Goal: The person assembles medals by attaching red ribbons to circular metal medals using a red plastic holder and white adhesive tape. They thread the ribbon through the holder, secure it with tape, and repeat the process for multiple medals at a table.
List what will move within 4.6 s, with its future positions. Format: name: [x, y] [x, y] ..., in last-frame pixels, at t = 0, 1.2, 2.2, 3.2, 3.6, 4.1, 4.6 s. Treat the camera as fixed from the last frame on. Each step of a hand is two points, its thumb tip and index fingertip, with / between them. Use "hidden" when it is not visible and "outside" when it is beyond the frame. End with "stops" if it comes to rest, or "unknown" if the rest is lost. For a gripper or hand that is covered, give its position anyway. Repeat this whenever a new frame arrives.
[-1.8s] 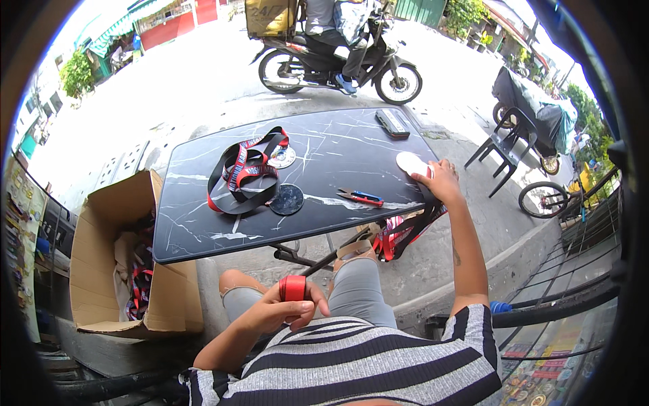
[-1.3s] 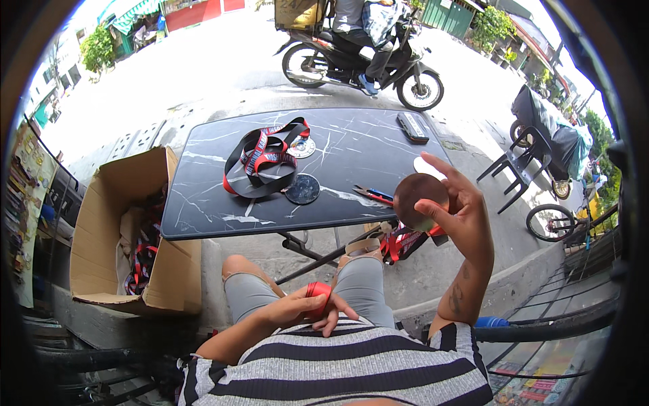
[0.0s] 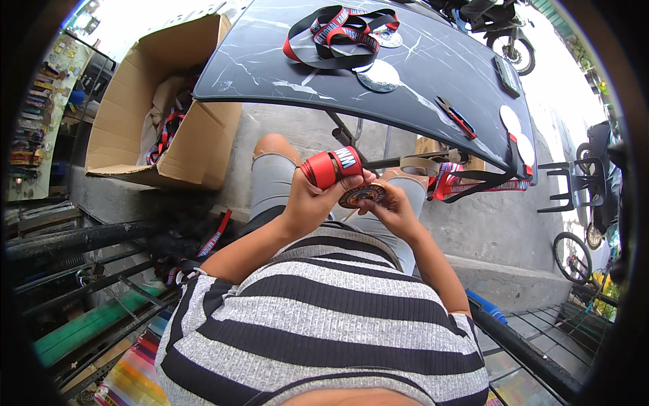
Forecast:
bundle of red and black medal ribbons: [327, 168] [311, 171] [307, 126] [318, 139] [331, 160] [345, 164] [371, 235]
round medal with red and black ribbon: [363, 196] [375, 190] [363, 200] [377, 173] [365, 141] hidden hidden
round medal with red and black ribbon: [510, 121] [510, 121] [510, 121] [510, 121] [510, 121] [506, 119] [467, 138]
left hand: [358, 178]/[366, 172] [356, 182]/[356, 167] [345, 133]/[354, 125] [344, 152]/[343, 169] [272, 124]/[363, 174] [325, 190]/[382, 178] [301, 194]/[403, 218]
right hand: [356, 201]/[352, 183] [378, 207]/[388, 204] [370, 211]/[368, 201] [403, 166]/[401, 182] [352, 145]/[344, 116] [498, 119]/[520, 125] [393, 208]/[427, 179]

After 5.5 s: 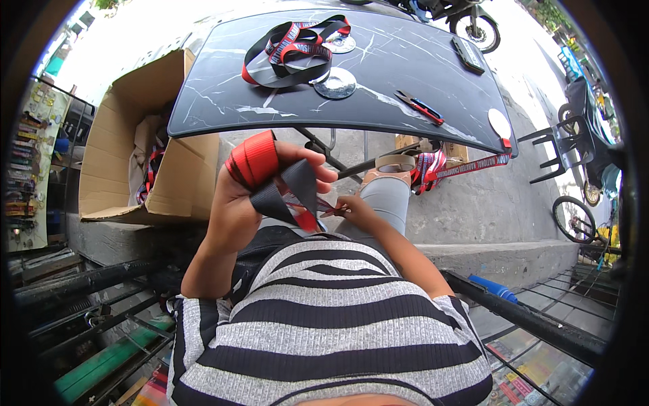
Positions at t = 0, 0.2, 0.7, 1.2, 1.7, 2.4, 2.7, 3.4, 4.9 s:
bundle of red and black medal ribbons: [255, 160] [275, 159] [298, 156] [323, 199] [323, 212] [325, 176] [325, 140] [205, 102] [221, 67]
round medal with red and black ribbon: [322, 208] [322, 209] [337, 182] hidden hidden hidden hidden hidden hidden
left hand: [286, 168]/[313, 156] [303, 157]/[326, 171] [328, 182]/[333, 178] [338, 179]/[337, 228] [332, 252]/[328, 243] [331, 199]/[335, 162] [323, 167]/[329, 128] [110, 63]/[158, 35] unknown
right hand: [332, 213]/[335, 208] [331, 221]/[327, 199] [351, 198]/[344, 175] [341, 166]/[336, 153] [361, 218]/[313, 183] [353, 187]/[321, 148] [346, 158]/[334, 105] [322, 160]/[313, 159] [248, 178]/[241, 149]

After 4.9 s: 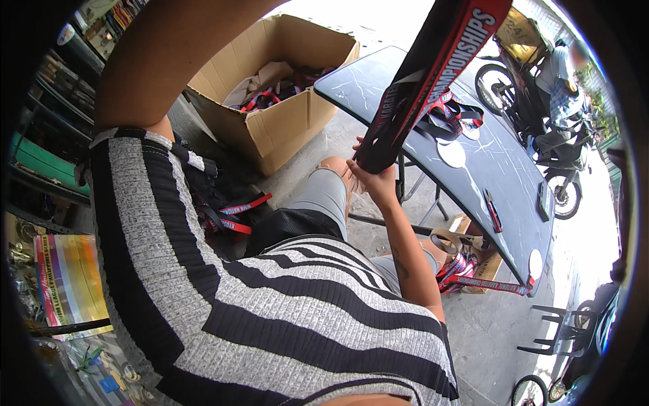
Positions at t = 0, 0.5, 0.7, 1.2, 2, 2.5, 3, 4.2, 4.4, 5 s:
bundle of red and black medal ribbons: [426, 81] [484, 162] [472, 188] [430, 219] [405, 240] [382, 252] [378, 254] [383, 215] [399, 213] [386, 223]
right hand: [347, 165]/[358, 142] [419, 186]/[443, 162] [464, 211]/[494, 175] [431, 240]/[446, 213] [407, 258]/[416, 233] [383, 272]/[391, 250] [378, 268]/[387, 247] [367, 229]/[378, 192] [393, 233]/[416, 195] [390, 246]/[401, 218]

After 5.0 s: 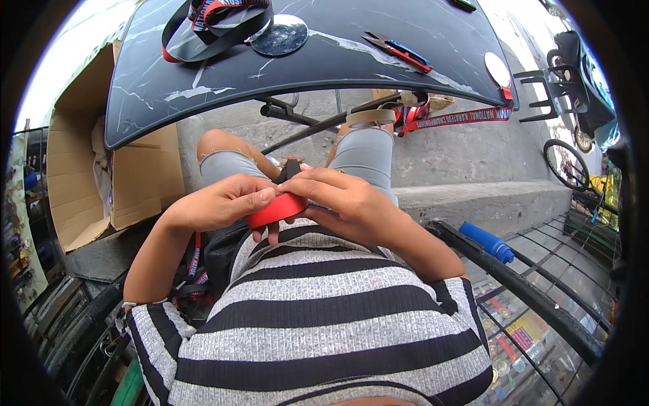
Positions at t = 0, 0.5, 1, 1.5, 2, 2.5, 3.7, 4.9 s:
bundle of red and black medal ribbons: [277, 209] [302, 169] [311, 145] [291, 133] [261, 145] stops
red and blue thread snips: [400, 52] [400, 52] [400, 52] [400, 52] [400, 52] [393, 42] [334, 154] [392, 44]
strip of white tape: hidden hidden hidden [332, 122] [305, 131] [302, 135] [301, 131] [300, 174]
left hand: [284, 203]/[296, 215] [314, 158]/[320, 179] [324, 116]/[331, 132] [299, 128]/[295, 122] [270, 137]/[264, 132] [266, 134]/[258, 129] [274, 134]/[265, 131] [281, 162]/[272, 150]
right hand: [307, 216]/[286, 188] [364, 145]/[352, 116] [374, 124]/[370, 106] [363, 128]/[356, 113] [357, 133]/[356, 113] [390, 49]/[399, 43] [336, 140]/[321, 147] [332, 70]/[334, 45]

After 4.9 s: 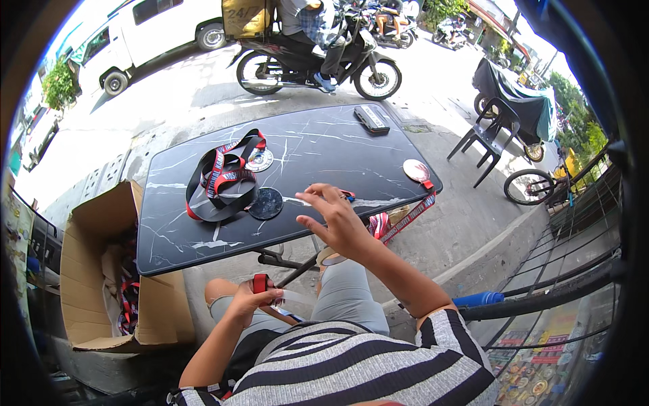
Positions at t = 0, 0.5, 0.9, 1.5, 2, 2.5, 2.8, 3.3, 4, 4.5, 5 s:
bundle of red and black medal ribbons: [262, 285] [272, 281] [281, 282] [281, 280] [257, 297] [264, 281] [270, 280] [254, 389] [252, 388] [253, 386] [217, 383]
strip of white tape: [296, 300] [308, 305] [315, 308] [305, 179] [233, 233] [254, 216] [314, 194] [262, 280] [249, 308] [251, 301] [253, 292]
left hand: [281, 293]/[273, 286] [294, 298]/[285, 285] [303, 297]/[296, 289] [304, 304]/[291, 304] [266, 315]/[255, 305] [264, 298]/[260, 273] [267, 305]/[258, 274] outside outside outside [216, 384]/[195, 354]
right hand: [302, 223]/[300, 205] [306, 299]/[305, 296] [318, 304]/[314, 303] [301, 306]/[306, 185] [275, 307]/[244, 217] [277, 293]/[266, 197] [313, 300]/[336, 197] [291, 338]/[276, 278] [274, 320]/[245, 297] [274, 310]/[259, 288] [282, 333]/[262, 284]

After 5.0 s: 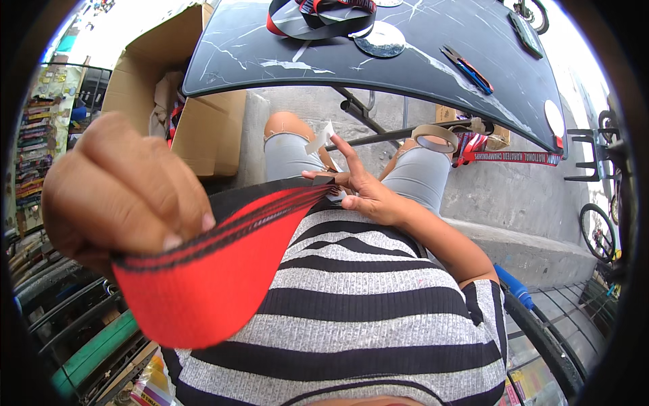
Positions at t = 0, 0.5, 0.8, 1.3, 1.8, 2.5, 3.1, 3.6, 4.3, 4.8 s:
bundle of red and black medal ribbons: [218, 264] [364, 105] [379, 123] [370, 136] [362, 161] [406, 165] [388, 152] [380, 155] [379, 164] [346, 173]
strip of white tape: [321, 139] [415, 54] [433, 27] [427, 38] [353, 78] [431, 85] [428, 155] [407, 154] [388, 157] [354, 184]
left hand: [187, 326]/[163, 251] [361, 154]/[354, 90] [374, 165]/[385, 103] [361, 167]/[372, 120] [337, 177]/[323, 149] [413, 156]/[417, 170] [382, 113]/[403, 156] [376, 121]/[397, 157] [385, 148]/[383, 168] [356, 185]/[352, 178]
right hand: [337, 206]/[336, 133] [348, 169]/[425, 58] [362, 157]/[481, 32] [390, 169]/[470, 40] [364, 187]/[406, 64] [419, 185]/[483, 76] [428, 149]/[428, 111] [400, 135]/[418, 93] [412, 148]/[410, 114] [376, 190]/[367, 113]

